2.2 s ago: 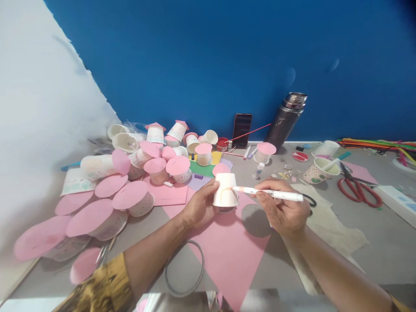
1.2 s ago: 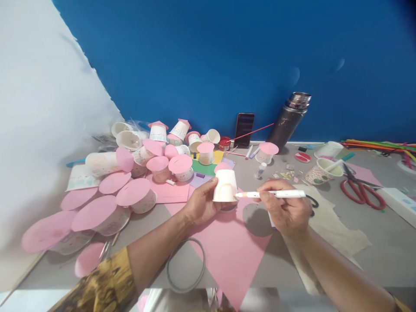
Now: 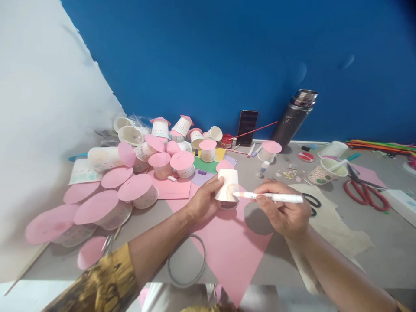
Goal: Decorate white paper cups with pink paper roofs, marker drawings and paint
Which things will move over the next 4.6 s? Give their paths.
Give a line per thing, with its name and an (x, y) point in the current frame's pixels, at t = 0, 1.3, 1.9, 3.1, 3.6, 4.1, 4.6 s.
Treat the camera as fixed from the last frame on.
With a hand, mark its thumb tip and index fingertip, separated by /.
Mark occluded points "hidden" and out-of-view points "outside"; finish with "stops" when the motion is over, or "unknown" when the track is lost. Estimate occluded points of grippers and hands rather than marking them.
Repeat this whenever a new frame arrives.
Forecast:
white marker with peach tip: (268, 197) (273, 196) (269, 196) (270, 200) (267, 202) (275, 188) (269, 195)
right hand: (257, 195)/(254, 197) (264, 192)/(261, 198) (258, 195)/(257, 199) (259, 198)/(255, 201) (258, 200)/(253, 203) (267, 187)/(263, 187) (258, 193)/(257, 195)

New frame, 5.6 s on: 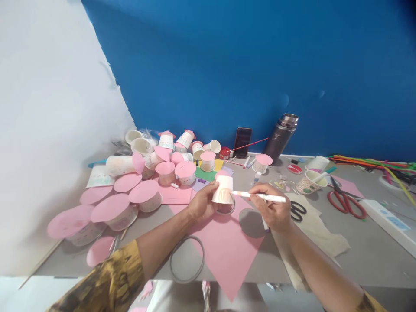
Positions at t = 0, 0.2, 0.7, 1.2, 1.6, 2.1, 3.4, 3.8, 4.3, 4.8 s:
white marker with peach tip: (259, 196) (258, 201) (267, 187) (263, 193) (263, 194) (262, 194) (264, 193) (265, 197) stops
left hand: (220, 182)/(225, 184) (220, 182)/(226, 184) (219, 182)/(232, 187) (220, 184)/(232, 188) (221, 185)/(233, 188) stops
right hand: (252, 194)/(250, 196) (251, 197)/(250, 203) (259, 186)/(259, 185) (255, 191)/(253, 191) (254, 191)/(253, 191) (253, 191)/(251, 192) (256, 189)/(254, 191) (256, 194)/(254, 196) (254, 195)/(254, 196) (256, 193)/(256, 193)

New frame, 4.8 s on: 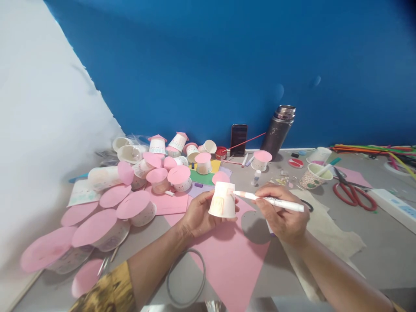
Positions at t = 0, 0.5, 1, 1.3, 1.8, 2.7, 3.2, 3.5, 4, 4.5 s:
white marker with peach tip: (268, 200) (272, 198) (273, 196) (268, 192) (257, 203) (257, 203) (258, 199) (259, 197) (260, 200) (257, 204)
left hand: (217, 190)/(234, 193) (217, 191)/(234, 195) (216, 189)/(231, 192) (219, 188)/(226, 187) (229, 194)/(227, 189) stops
right hand: (257, 198)/(256, 198) (260, 195)/(259, 198) (263, 193)/(263, 192) (257, 191)/(257, 190) (247, 200)/(243, 199) (247, 199)/(246, 200) (248, 194)/(247, 195) (251, 193)/(249, 195) (251, 196)/(250, 201) (247, 201)/(245, 202)

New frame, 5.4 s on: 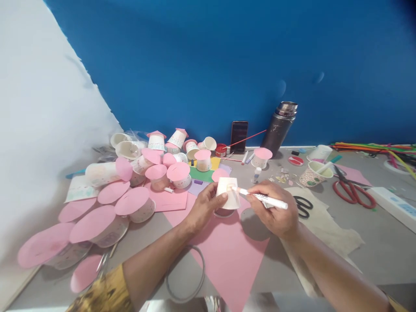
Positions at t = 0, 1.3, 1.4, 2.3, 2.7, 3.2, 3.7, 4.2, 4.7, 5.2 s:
white paper cup with marker drawing: (228, 193) (225, 184) (224, 185) (240, 201) (241, 193) (220, 178) (220, 177) (218, 177) (214, 174) (218, 177)
white marker with peach tip: (261, 198) (265, 186) (264, 185) (255, 183) (259, 180) (265, 175) (244, 183) stops
left hand: (228, 193)/(228, 187) (218, 186)/(225, 182) (217, 188)/(225, 182) (231, 210)/(244, 193) (231, 202)/(229, 201) (217, 188)/(214, 196) (209, 185)/(204, 196) (209, 184)/(207, 195) (207, 182)/(205, 192) (206, 186)/(203, 196)
right hand: (250, 193)/(248, 196) (254, 184)/(253, 181) (254, 183)/(251, 179) (248, 181)/(240, 180) (248, 177)/(245, 175) (254, 178)/(253, 168) (237, 197)/(236, 180) (235, 196)/(237, 182) (237, 195)/(238, 185) (241, 190)/(239, 192)

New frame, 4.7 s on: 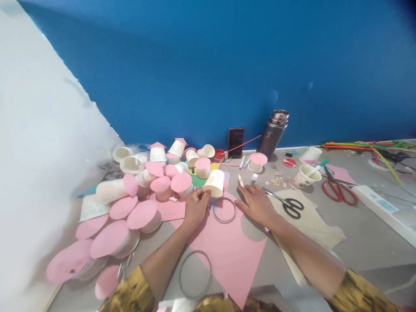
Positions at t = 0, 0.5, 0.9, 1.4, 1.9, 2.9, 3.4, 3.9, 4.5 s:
white paper cup with marker drawing: (214, 183) (219, 185) (224, 188) (226, 188) (222, 186) (231, 196) (222, 187) (219, 185) (216, 184)
left hand: (209, 191)/(208, 200) (208, 194)/(206, 204) (211, 199)/(211, 208) (216, 202)/(213, 212) (218, 194)/(216, 204) (226, 199)/(226, 204) (215, 191)/(214, 189) (210, 188)/(212, 186) (209, 188)/(209, 183)
right hand: (237, 200)/(237, 190) (240, 195)/(239, 198) (232, 204)/(238, 209) (236, 198)/(243, 211) (237, 197)/(234, 188) (240, 192)/(238, 188) (270, 173)/(268, 182) (266, 194)/(264, 198) (266, 214)/(266, 213)

